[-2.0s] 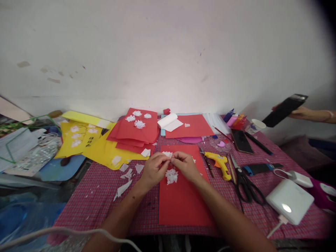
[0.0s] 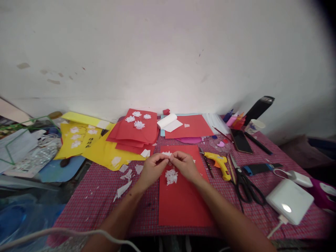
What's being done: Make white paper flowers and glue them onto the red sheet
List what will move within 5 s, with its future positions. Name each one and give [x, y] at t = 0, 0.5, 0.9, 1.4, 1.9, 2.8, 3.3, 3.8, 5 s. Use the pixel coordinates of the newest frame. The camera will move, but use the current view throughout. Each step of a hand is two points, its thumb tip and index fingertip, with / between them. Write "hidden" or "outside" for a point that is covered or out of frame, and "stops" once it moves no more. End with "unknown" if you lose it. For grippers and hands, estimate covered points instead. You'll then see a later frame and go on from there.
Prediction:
left hand: [167, 160]/[171, 160] [168, 159]/[169, 161] [167, 158]/[168, 161] [167, 158]/[168, 162] [167, 158]/[168, 161] [167, 159]/[168, 162] [167, 159]/[168, 161] [167, 159]/[167, 162] [140, 145]/[139, 142]
right hand: [171, 158]/[173, 163] [170, 158]/[173, 164] [170, 159]/[172, 164] [170, 159]/[171, 165] [170, 161]/[173, 165] [170, 159]/[171, 164] [169, 162]/[172, 166] [169, 163]/[172, 167] [175, 154]/[173, 156]

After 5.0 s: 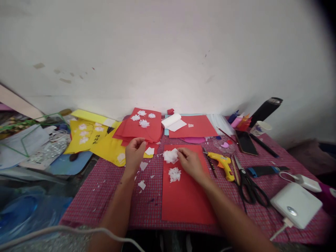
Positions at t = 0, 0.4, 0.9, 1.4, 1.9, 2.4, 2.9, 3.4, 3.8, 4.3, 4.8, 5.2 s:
small white paper square: [150, 151] [150, 151] [150, 151] [150, 151] [151, 149] [151, 149] [150, 148] [151, 148] [156, 148] [170, 155] stops
left hand: [145, 142]/[144, 140] [149, 153]/[149, 152] [147, 151]/[147, 155] [146, 148]/[146, 151] [147, 147]/[146, 148] [148, 148]/[149, 148] [148, 148]/[150, 145] [148, 148]/[151, 144] [157, 149]/[156, 144] [171, 159]/[172, 153] [170, 158]/[171, 157] [166, 154]/[168, 153]
right hand: [179, 152]/[177, 154] [175, 152]/[176, 148] [179, 152]/[179, 153] [179, 153]/[178, 154] [179, 154]/[177, 155] [178, 155]/[177, 155] [178, 155]/[177, 157] [177, 155]/[176, 157] [177, 155]/[176, 155] [175, 156]/[177, 161] [176, 155]/[176, 159] [178, 154]/[180, 158]

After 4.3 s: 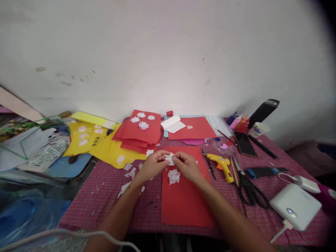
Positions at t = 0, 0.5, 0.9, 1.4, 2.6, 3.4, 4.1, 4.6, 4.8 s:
left hand: [170, 161]/[171, 155] [169, 160]/[170, 158] [165, 156]/[167, 155] [167, 161]/[173, 155] stops

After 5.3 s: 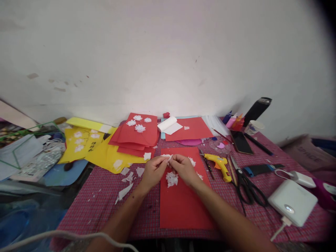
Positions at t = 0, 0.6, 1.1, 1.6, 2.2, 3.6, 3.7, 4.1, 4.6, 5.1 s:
small white paper square: [170, 159] [168, 160] [167, 160] [168, 160] [179, 149] [169, 159] stops
left hand: [167, 161]/[171, 159] [164, 157]/[167, 159] [163, 158]/[166, 159] [163, 158]/[165, 158] [160, 156]/[162, 153] [167, 161]/[170, 160] [166, 161]/[170, 160] [166, 161]/[170, 160] [169, 164]/[172, 161] [166, 162]/[171, 160]
right hand: [169, 160]/[172, 166] [171, 163]/[172, 166] [171, 164]/[172, 167] [170, 159]/[174, 166] [182, 149]/[182, 157] [170, 161]/[171, 165] stops

